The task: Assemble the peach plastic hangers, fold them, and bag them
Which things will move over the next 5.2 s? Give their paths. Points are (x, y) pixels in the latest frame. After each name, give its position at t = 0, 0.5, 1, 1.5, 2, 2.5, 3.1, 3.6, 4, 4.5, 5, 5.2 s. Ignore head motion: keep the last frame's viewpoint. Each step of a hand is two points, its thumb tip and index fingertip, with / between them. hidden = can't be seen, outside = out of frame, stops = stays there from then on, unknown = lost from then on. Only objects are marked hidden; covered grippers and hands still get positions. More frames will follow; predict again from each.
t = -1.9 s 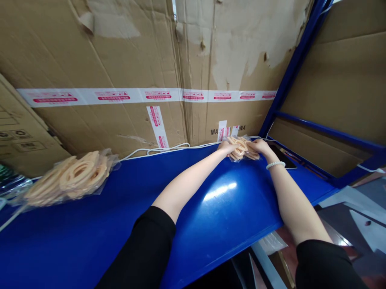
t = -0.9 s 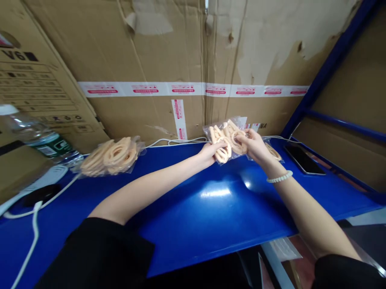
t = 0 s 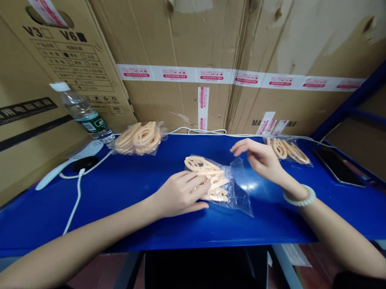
clear plastic bag: (222, 185) (222, 184) (224, 183) (221, 183) (219, 184) (219, 185) (210, 178) (183, 150) (154, 126) stops
bunch of folded peach hangers: (210, 180) (206, 177) (208, 177) (203, 178) (203, 181) (210, 182) (212, 159) (246, 111) (218, 148) (215, 150) (216, 148) (213, 143)
left hand: (207, 200)/(209, 185) (197, 193)/(203, 157) (207, 195)/(203, 157) (186, 165)/(184, 153) (187, 171)/(186, 161) (191, 172)/(189, 177) (190, 163)/(188, 167) (158, 129)/(156, 131) (134, 118)/(130, 121) (182, 157)/(188, 149) (216, 160)/(217, 151) (213, 153)/(214, 145)
right hand: (250, 159)/(236, 158) (246, 170)/(224, 168) (227, 167)/(212, 168) (202, 179)/(204, 173) (203, 182)/(204, 170) (207, 177)/(207, 166) (216, 150)/(215, 149) (245, 106)/(241, 109) (217, 138)/(217, 137) (208, 145)/(207, 138) (215, 149)/(213, 138) (216, 154)/(215, 138)

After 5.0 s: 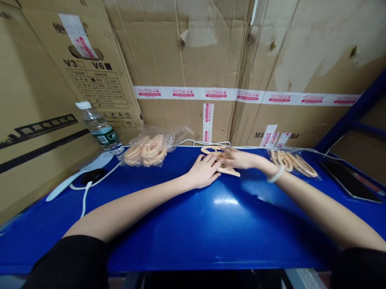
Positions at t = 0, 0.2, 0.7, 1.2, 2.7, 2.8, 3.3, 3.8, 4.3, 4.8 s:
bunch of folded peach hangers: (221, 161) (217, 156) (215, 149) stops
peach hanger body arm: hidden hidden hidden (211, 145) (203, 152) (203, 159) (207, 160) (208, 173) (201, 169) (211, 190)
small peach hanger clip: hidden hidden hidden hidden hidden hidden hidden (247, 174) (247, 161) (245, 168)
curved peach hanger arm: hidden hidden hidden hidden (210, 174) (204, 188) (220, 186) (229, 191) (223, 185) hidden
peach hanger hook: hidden hidden hidden hidden hidden hidden (225, 177) (220, 178) (212, 173) hidden
left hand: (220, 173)/(221, 164) (217, 166)/(218, 157) (214, 157)/(210, 141) (211, 148)/(210, 144) (210, 137)/(210, 136) (206, 144)/(209, 141) (211, 162)/(210, 157) (217, 168)/(215, 172) (210, 166)/(210, 170) (226, 181)/(219, 190)
right hand: (219, 162)/(217, 151) (220, 167)/(219, 151) (220, 158)/(220, 142) (228, 175)/(225, 170) (234, 167)/(231, 164) (230, 170)/(227, 167) (227, 183)/(227, 186) (233, 179)/(236, 180) (236, 170)/(238, 170) (231, 175)/(232, 178)

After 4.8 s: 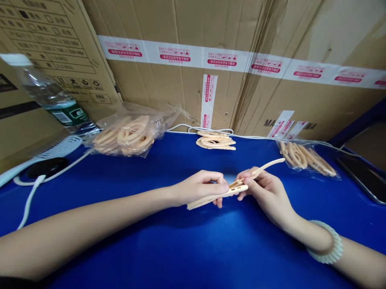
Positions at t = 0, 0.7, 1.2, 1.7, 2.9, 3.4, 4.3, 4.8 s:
peach hanger body arm: (212, 197) (207, 197) (205, 199) (205, 204) (193, 175) (201, 180) (211, 183) (206, 181)
small peach hanger clip: (263, 168) (264, 173) (258, 176) (256, 179) (246, 170) (243, 168) stops
curved peach hanger arm: hidden hidden hidden hidden (204, 183) (219, 182) (247, 187) (259, 187)
peach hanger hook: hidden hidden hidden hidden hidden (213, 186) (223, 185) (219, 181)
left hand: (236, 186)/(222, 195) (235, 186)/(227, 194) (234, 188)/(226, 196) (231, 190)/(221, 199) (217, 162)/(224, 162) (216, 166)/(221, 160) (220, 175)/(220, 185) (216, 167)/(212, 179)
right hand: (242, 176)/(240, 178) (250, 177)/(236, 187) (240, 182)/(240, 181) (237, 186)/(238, 188) (249, 169)/(245, 153) (237, 192)/(228, 178) (237, 197)/(234, 205) (239, 202)/(235, 207)

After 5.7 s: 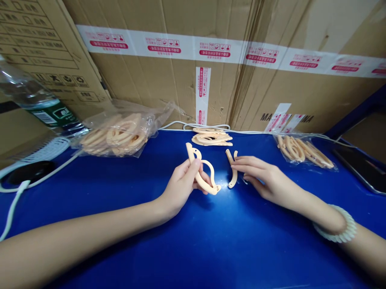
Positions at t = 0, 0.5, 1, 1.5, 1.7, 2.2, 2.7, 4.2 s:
peach hanger body arm: (197, 172) (192, 169) (192, 161) (202, 163) (202, 162) (208, 170) (201, 164) (250, 214)
small peach hanger clip: (238, 163) (246, 156) stops
curved peach hanger arm: (233, 169) (233, 169) (233, 160) stops
small peach hanger clip: hidden hidden (192, 148) (208, 150) (208, 150) (219, 159) (208, 152) (221, 188)
peach hanger hook: (210, 170) (205, 166) (203, 161) (213, 168) (213, 168) (219, 176) (215, 196) hidden
left hand: (205, 156)/(203, 170) (197, 153)/(198, 165) (202, 159)/(200, 156) (210, 165)/(210, 167) (210, 166)/(212, 162) (214, 175)/(216, 165) (207, 167)/(206, 162) (220, 191)/(208, 195)
right hand: (245, 176)/(231, 171) (245, 172)/(240, 163) (238, 180)/(232, 176) (233, 192)/(245, 201) (233, 193)/(239, 200) (231, 203)/(215, 191) (234, 206)/(216, 199) (229, 191)/(228, 206)

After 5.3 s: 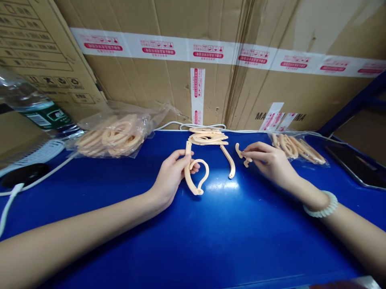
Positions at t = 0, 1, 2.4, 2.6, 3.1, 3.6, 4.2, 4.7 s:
peach hanger body arm: (188, 172) (202, 180) (203, 186) (199, 184) (201, 169) (196, 169) (190, 157) (184, 156)
peach hanger hook: (204, 171) (227, 174) (238, 184) (238, 174) (220, 170) (215, 165) (212, 161) (212, 161)
left hand: (193, 153)/(193, 154) (204, 164)/(195, 156) (218, 198)/(213, 206) (218, 198)/(215, 205) (211, 192)/(215, 192) (216, 205)/(213, 190) (210, 193)/(201, 182) (210, 193)/(207, 178)
right hand: (251, 155)/(240, 157) (223, 199)/(218, 194) (224, 207)/(221, 202) (228, 196)/(225, 191) (227, 185)/(221, 183) (227, 187)/(216, 180) (233, 174)/(227, 172) (248, 166)/(241, 163)

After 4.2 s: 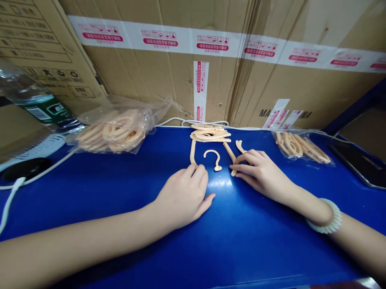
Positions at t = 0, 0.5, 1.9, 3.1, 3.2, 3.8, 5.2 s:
curved peach hanger arm: (232, 157) (236, 157) (242, 152) stops
peach folding hanger: hidden hidden (210, 128) (209, 127) (209, 127) (208, 124) (219, 186)
left hand: (213, 191)/(204, 180) (212, 191)/(210, 176) (220, 203)/(218, 178) (227, 219)/(238, 213) (227, 219)/(237, 213) (228, 220)/(238, 215) (206, 167)/(204, 170)
right hand: (236, 172)/(230, 170) (252, 164)/(244, 161) (246, 160)/(241, 156) (219, 130)/(216, 127) (216, 132)/(216, 130) (214, 121)/(217, 122) (248, 171)/(250, 171)

